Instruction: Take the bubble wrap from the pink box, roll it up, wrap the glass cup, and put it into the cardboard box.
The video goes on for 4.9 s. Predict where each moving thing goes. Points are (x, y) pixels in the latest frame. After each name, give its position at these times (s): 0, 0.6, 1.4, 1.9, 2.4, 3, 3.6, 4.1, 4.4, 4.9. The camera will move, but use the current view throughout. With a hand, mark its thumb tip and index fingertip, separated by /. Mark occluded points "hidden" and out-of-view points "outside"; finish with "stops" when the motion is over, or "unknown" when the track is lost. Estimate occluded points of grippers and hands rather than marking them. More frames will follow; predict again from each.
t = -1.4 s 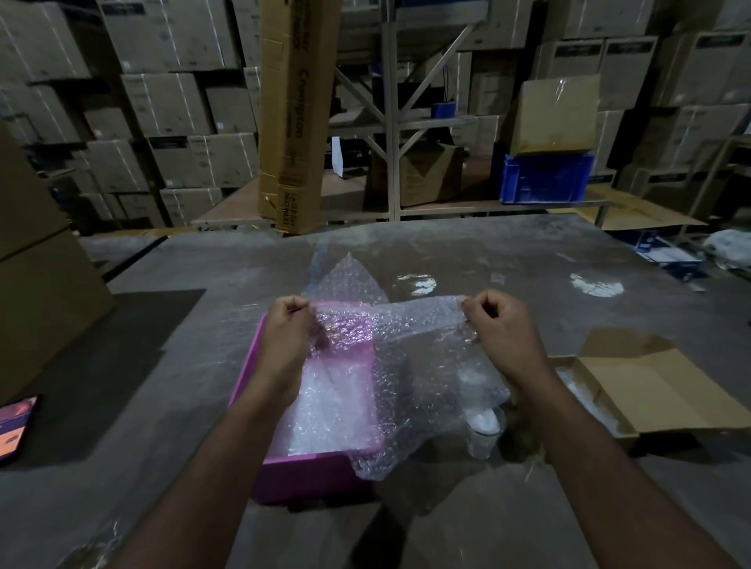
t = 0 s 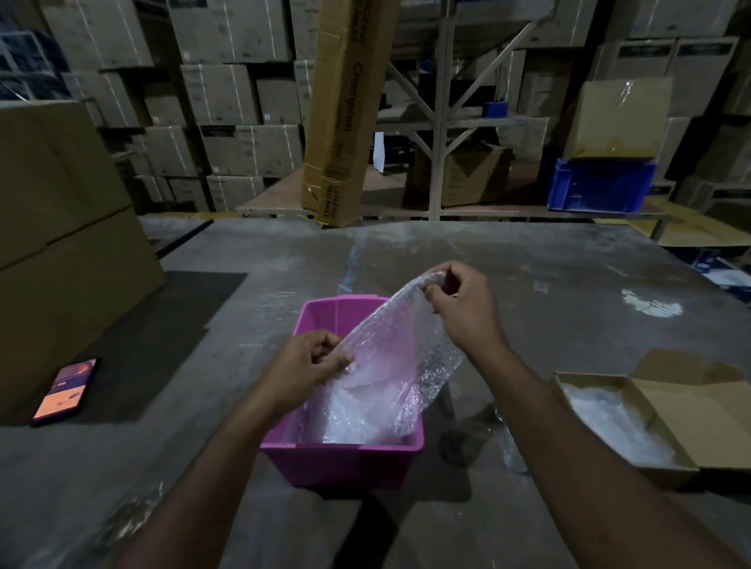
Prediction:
small bubble wrap sheet: (397, 350) (396, 336) (464, 339) (478, 343) (473, 352) (489, 369) (500, 388) (503, 405) (572, 368) (530, 372)
left hand: (351, 357)/(344, 365) (323, 301)/(325, 298) (386, 309)/(378, 308) (435, 344)/(419, 333) (425, 336)/(438, 340) (475, 370)/(475, 366) (482, 396)/(479, 399) (492, 406)/(491, 409) (490, 385)/(491, 372) (501, 385)/(492, 367)
right hand: (425, 282)/(426, 281) (444, 303)/(456, 291) (530, 332)/(539, 305) (526, 345)/(534, 334) (501, 395)/(509, 384) (499, 381)/(487, 368) (515, 398)/(504, 363) (493, 421)/(494, 383) (564, 372)/(583, 353) (540, 380)/(522, 363)

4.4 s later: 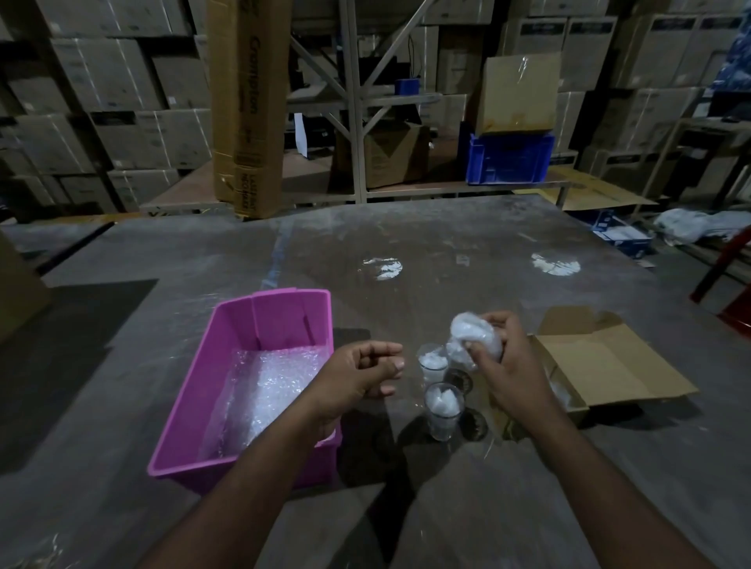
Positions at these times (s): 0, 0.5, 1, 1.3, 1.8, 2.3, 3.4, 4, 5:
small bubble wrap sheet: (472, 338) (442, 345) (433, 354) stops
clear glass cup: (444, 412) (444, 412) (444, 412) (444, 412) (444, 412) (444, 412) (444, 412) (444, 412) (494, 390)
left hand: (399, 366)/(401, 353) (414, 364)/(406, 347) (425, 363)/(410, 336) (424, 361)/(422, 352) (422, 365)/(417, 345) (424, 367)/(417, 349) (424, 367)/(419, 356) (407, 362)/(398, 343) (474, 414)/(467, 371)
right hand: (466, 342)/(480, 322) (452, 352)/(435, 338) (451, 348)/(430, 344) (440, 354)/(434, 349) (435, 353)/(433, 352) (439, 362)/(433, 355) (451, 370)/(428, 363) (441, 408)/(434, 387) (502, 384)/(521, 348)

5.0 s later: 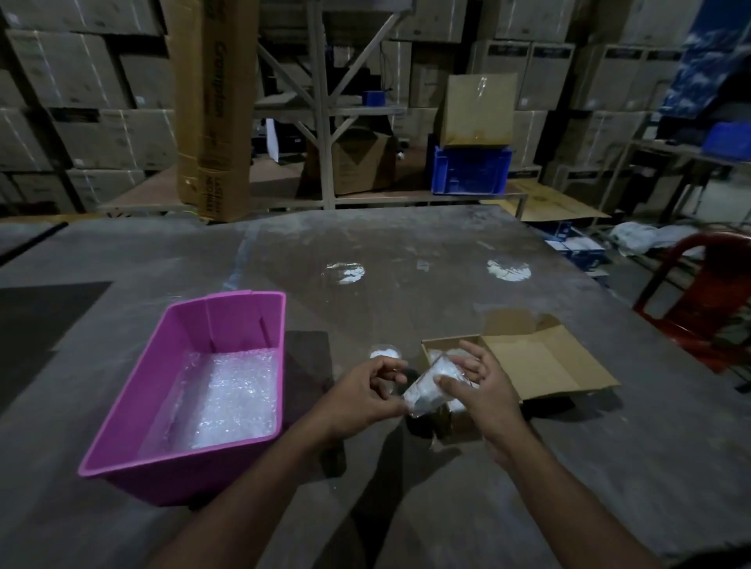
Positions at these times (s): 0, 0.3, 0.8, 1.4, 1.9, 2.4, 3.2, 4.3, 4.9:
small bubble wrap sheet: (384, 354) (384, 354) (384, 354) (384, 354) (384, 354) (384, 354) (382, 357) (456, 345) (449, 361)
clear glass cup: (433, 386) (460, 375) (478, 371) (467, 382) (467, 393) stops
clear glass cup: (384, 359) (384, 359) (384, 359) (384, 359) (384, 359) (384, 359) (384, 368) (458, 346) (450, 362)
left hand: (411, 408)/(407, 367) (450, 411)/(441, 382) (467, 390)/(458, 361) (453, 395)/(443, 366) (438, 396)/(444, 374) (433, 385)/(439, 373) (363, 392)/(374, 385) (451, 355)/(432, 343) (453, 385)/(442, 365)
right hand: (438, 379)/(458, 345) (471, 368)/(481, 341) (498, 396)/(483, 359) (483, 396)/(476, 372) (481, 401)/(468, 372) (463, 370)/(462, 348) (381, 377)/(373, 335) (473, 364)/(458, 330) (468, 374)/(453, 349)

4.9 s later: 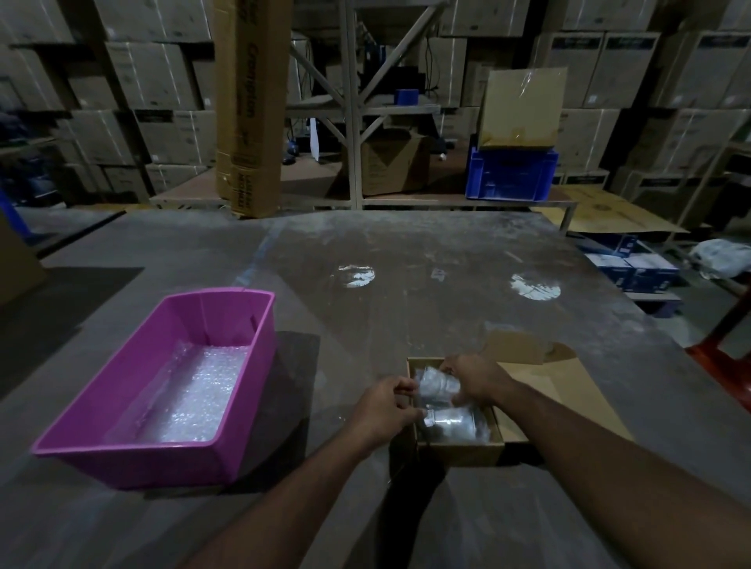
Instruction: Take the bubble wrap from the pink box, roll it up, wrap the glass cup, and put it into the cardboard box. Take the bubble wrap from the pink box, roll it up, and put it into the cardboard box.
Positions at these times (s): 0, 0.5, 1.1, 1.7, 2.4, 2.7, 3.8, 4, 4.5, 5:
bubble wrap sheet with larger bubbles: (196, 394) (196, 394) (196, 394) (196, 394) (196, 394) (196, 394) (159, 396) (148, 377) (146, 369) (122, 346)
left hand: (425, 413)/(419, 388) (428, 421)/(427, 405) (336, 366)/(338, 363) (126, 385)/(128, 384) (136, 387)/(133, 385) (133, 391)/(128, 388) (143, 403)/(124, 365) (106, 354)/(102, 352) (88, 307)/(88, 296) (118, 294)/(121, 258)
right hand: (452, 401)/(441, 370) (449, 391)/(441, 376) (356, 362)/(347, 346) (184, 422)/(198, 404) (215, 413)/(204, 420) (208, 421)/(200, 407) (172, 362)/(171, 367) (173, 331)/(169, 336) (193, 310)/(194, 302) (148, 318)/(169, 260)

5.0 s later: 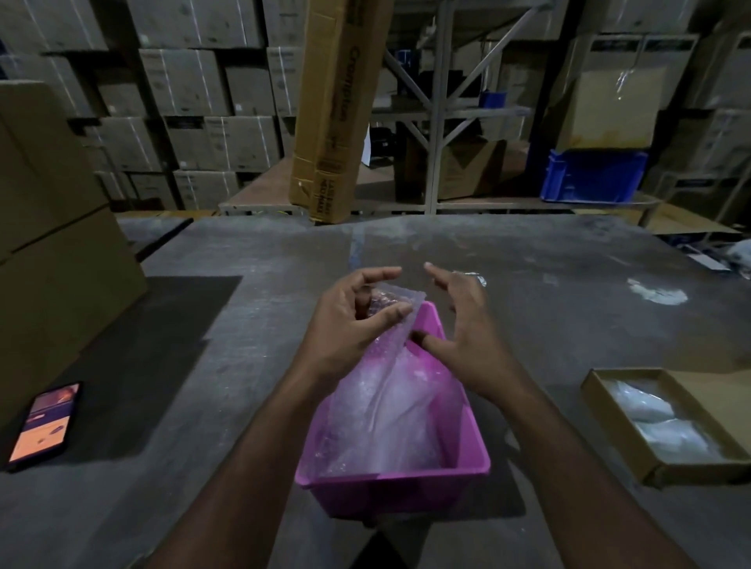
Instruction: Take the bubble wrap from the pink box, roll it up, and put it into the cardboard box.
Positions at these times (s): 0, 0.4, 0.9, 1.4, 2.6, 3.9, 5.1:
bubble wrap sheet with larger bubbles: (381, 364) (438, 329) (443, 338) (468, 314) (524, 350) (533, 369) (525, 360)
left hand: (407, 309)/(397, 269) (414, 362)/(407, 307) (377, 294)/(374, 289) (400, 291)/(396, 286) (476, 296)/(477, 262) (496, 344)/(499, 316) (487, 325)/(486, 323)
right hand: (406, 333)/(422, 271) (476, 302)/(485, 307) (508, 291)/(507, 297) (537, 308)/(539, 288) (586, 298)/(593, 271) (581, 351)/(589, 326) (584, 339)/(579, 323)

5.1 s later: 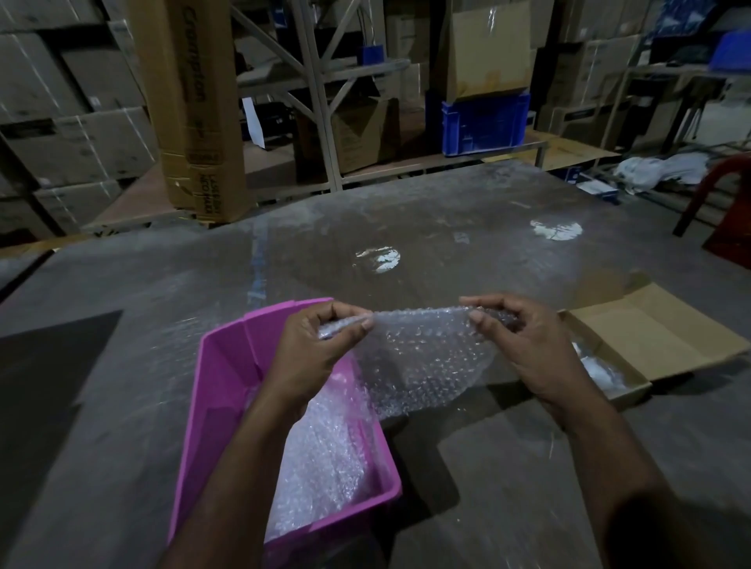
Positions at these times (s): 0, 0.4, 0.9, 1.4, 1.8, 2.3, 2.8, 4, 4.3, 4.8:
bubble wrap sheet with larger bubbles: (420, 352) (418, 358) (414, 326) (418, 345) (415, 323) (424, 339) (424, 324) (506, 340) (550, 343) (553, 351)
left hand: (370, 325)/(369, 323) (349, 318)/(352, 298) (374, 338)/(374, 317) (353, 326)/(355, 300) (373, 342)/(366, 310) (357, 321)/(356, 292) (381, 340)/(371, 311) (465, 354)/(453, 346) (499, 362)/(498, 353) (558, 366)/(543, 358)
right hand: (473, 316)/(465, 300) (472, 319)/(463, 303) (465, 321)/(467, 320) (477, 318)/(458, 300) (460, 331)/(458, 309) (475, 317)/(471, 280) (473, 328)/(471, 316) (560, 329)/(559, 325) (590, 330)/(592, 316) (595, 326)/(590, 269)

